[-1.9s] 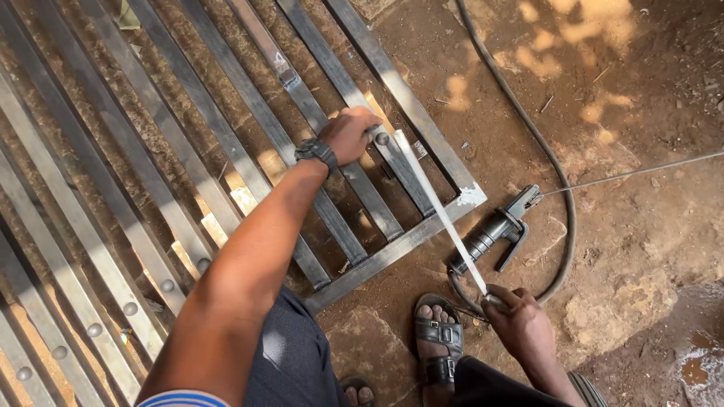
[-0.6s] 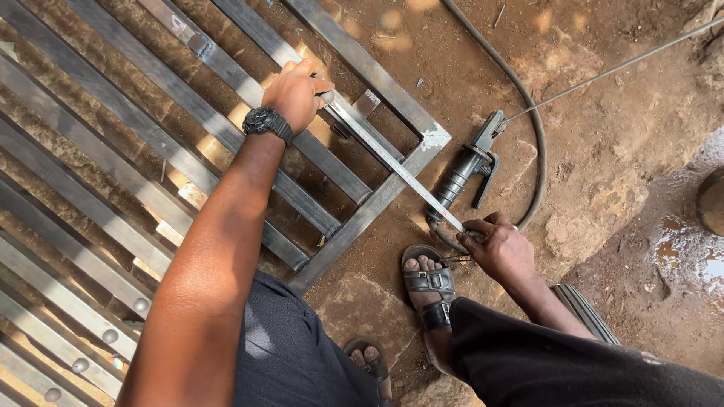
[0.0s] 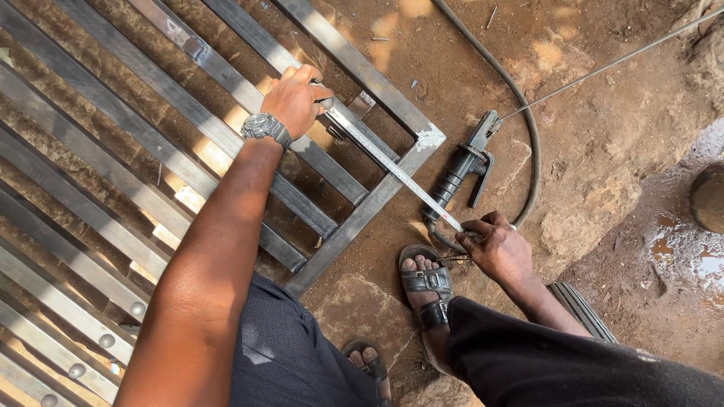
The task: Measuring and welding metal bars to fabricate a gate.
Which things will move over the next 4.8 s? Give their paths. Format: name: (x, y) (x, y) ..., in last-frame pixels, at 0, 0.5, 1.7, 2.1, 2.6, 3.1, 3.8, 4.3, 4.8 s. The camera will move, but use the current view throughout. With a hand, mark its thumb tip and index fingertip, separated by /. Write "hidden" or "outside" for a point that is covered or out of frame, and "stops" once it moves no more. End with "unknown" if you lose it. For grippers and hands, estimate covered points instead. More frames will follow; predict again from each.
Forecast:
silver tape measure: (471, 236) (468, 237) (460, 233) (454, 230) (454, 227) (456, 229) (457, 229) (457, 229) (457, 243)
left hand: (326, 109)/(332, 101) (322, 111)/(331, 99) (314, 106)/(322, 92) (308, 104)/(316, 88) (310, 98)/(319, 87) (305, 99)/(318, 88) (308, 99)/(320, 87) (313, 99)/(319, 87) (296, 102)/(307, 74)
right hand: (457, 239)/(466, 231) (458, 240)/(466, 231) (449, 235)/(458, 226) (444, 231)/(451, 222) (443, 233)/(453, 222) (447, 234)/(456, 221) (445, 231)/(455, 223) (444, 230)/(453, 221) (446, 246)/(454, 235)

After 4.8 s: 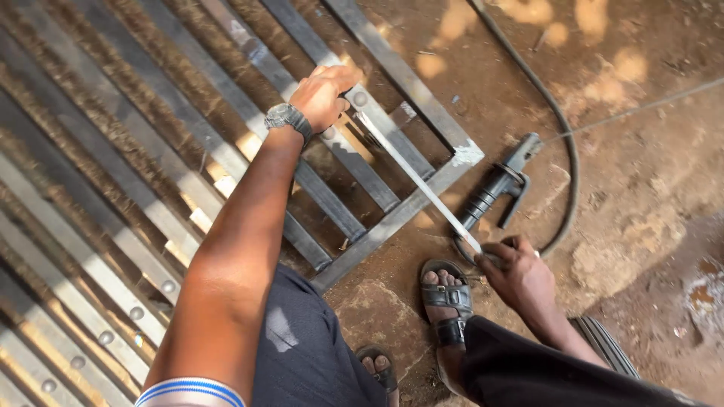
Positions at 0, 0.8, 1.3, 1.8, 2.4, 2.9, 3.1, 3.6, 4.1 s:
silver tape measure: (489, 260) (459, 274) (455, 274) (460, 282) (434, 303) (430, 305) (427, 305) (424, 309) (443, 302)
left hand: (345, 104)/(360, 78) (322, 143)/(334, 128) (324, 140)/(335, 123) (320, 141)/(335, 112) (282, 180)/(297, 160) (290, 175)/(302, 159) stops
right hand: (477, 261)/(486, 251) (449, 276)/(457, 265) (445, 278)/(453, 266) (449, 287)/(458, 273) (423, 308)/(429, 292) (423, 310)/(426, 296) (420, 307)/(424, 293) (415, 311)/(419, 294) (437, 308)/(434, 292)

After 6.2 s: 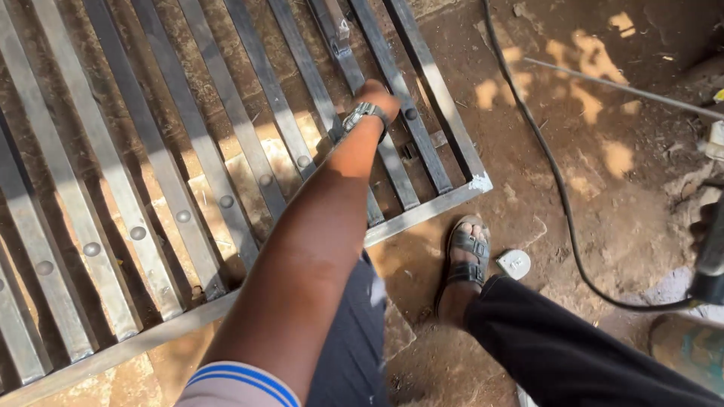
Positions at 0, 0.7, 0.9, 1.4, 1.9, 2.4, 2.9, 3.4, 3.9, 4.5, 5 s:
black and blue electrode holder with welding rod: (712, 232) (590, 228) (583, 226) (558, 223) (568, 221) (561, 221) (566, 218) (569, 224) (574, 217) (565, 225) (558, 228)
left hand: (394, 102)/(384, 98) (407, 123)/(390, 125) (407, 123)/(388, 123) (412, 122)/(389, 118) (401, 123)/(385, 122) (406, 125)/(383, 125) (406, 124)/(384, 125) (389, 128)/(384, 127) (411, 119)/(388, 122) stops
right hand: (682, 235)/(679, 215) (566, 255)/(585, 231) (560, 255)/(578, 227) (535, 254)/(559, 225) (539, 255)/(564, 225) (538, 252)/(558, 226) (546, 251)/(556, 222) (553, 248)/(560, 228) (568, 227)/(564, 218) (558, 238)/(558, 229) (539, 255)/(555, 231)

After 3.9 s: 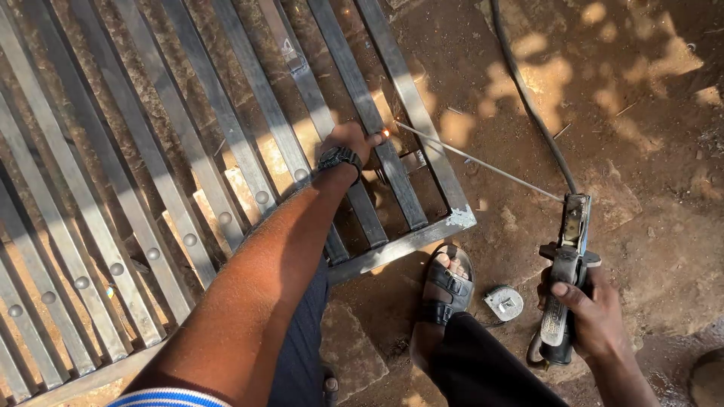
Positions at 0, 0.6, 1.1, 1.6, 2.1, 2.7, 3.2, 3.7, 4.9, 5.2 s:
black and blue electrode holder with welding rod: (566, 271) (559, 274) (546, 280) (560, 269) (579, 294) (464, 333) (432, 317) (432, 316) (430, 324) (430, 317)
left hand: (382, 136)/(359, 137) (383, 140)/(358, 139) (381, 139)/(360, 139) (381, 139)/(359, 140) (381, 140)/(362, 140) (326, 113)/(314, 108) (279, 107)/(262, 100) (288, 106)/(270, 101) (288, 109)/(270, 102) (291, 113)/(273, 107)
right hand: (554, 287)/(562, 262) (546, 291)/(558, 268) (519, 310)/(548, 278) (554, 280)/(556, 269) (528, 326)/(575, 289) (440, 368)/(478, 309) (418, 353)/(450, 302) (414, 355)/(443, 311) (410, 358)/(434, 316) (413, 356)/(442, 303)

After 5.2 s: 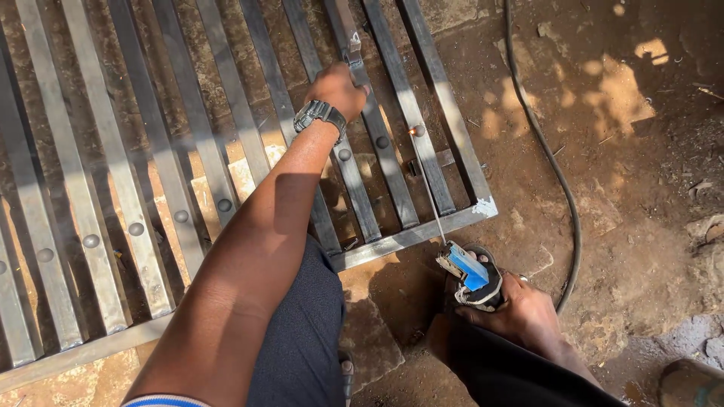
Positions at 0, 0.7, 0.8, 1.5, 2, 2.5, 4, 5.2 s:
black and blue electrode holder with welding rod: (477, 280) (482, 279) (484, 278) (545, 265) (534, 260) (530, 259) (538, 257) (443, 295)
left hand: (367, 88)/(348, 82) (376, 135)/(362, 133) (380, 140)/(367, 138) (381, 143)/(371, 147) (384, 143)/(372, 150) (390, 145)/(368, 144) (387, 143)/(367, 136) (361, 77)/(347, 81)
right hand: (463, 316)/(488, 269) (466, 313)/(480, 271) (470, 308)/(488, 268) (531, 285)/(541, 261) (520, 279)/(540, 253) (516, 281)/(532, 257) (532, 273)/(533, 260) (465, 331)/(465, 288)

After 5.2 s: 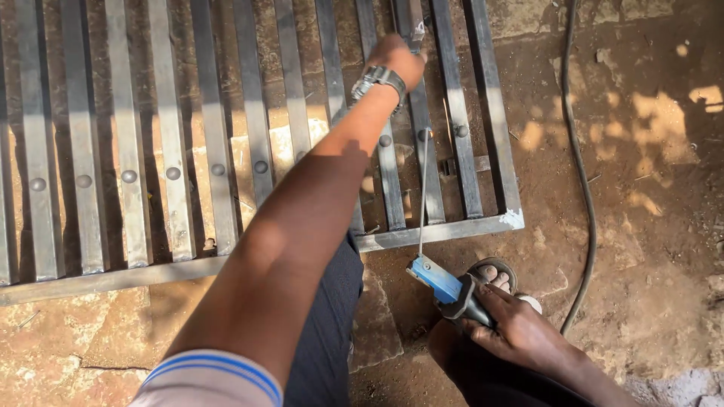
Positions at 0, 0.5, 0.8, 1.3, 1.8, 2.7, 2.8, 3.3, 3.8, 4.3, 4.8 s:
black and blue electrode holder with welding rod: (455, 294) (446, 291) (444, 290) (447, 291) (447, 293) (556, 276) (550, 284) (478, 292) (473, 288) (470, 292) (494, 287)
left hand: (415, 67)/(400, 69) (398, 40)/(383, 51) (395, 43)/(383, 61) (399, 41)/(387, 56) (378, 113)/(370, 113) (380, 146)/(366, 145) (379, 146)/(365, 143) (371, 160)/(374, 147) (375, 151)/(365, 140) (366, 161)/(364, 148) (368, 161)/(367, 149)
right hand: (472, 332)/(477, 291) (460, 317)/(465, 294) (455, 318)/(457, 279) (458, 318)/(462, 281) (463, 325)/(462, 281) (530, 303)/(554, 279) (514, 314)/(548, 290) (467, 334)/(495, 276) (465, 326)/(490, 270) (469, 326)/(485, 265) (477, 317)/(511, 265)

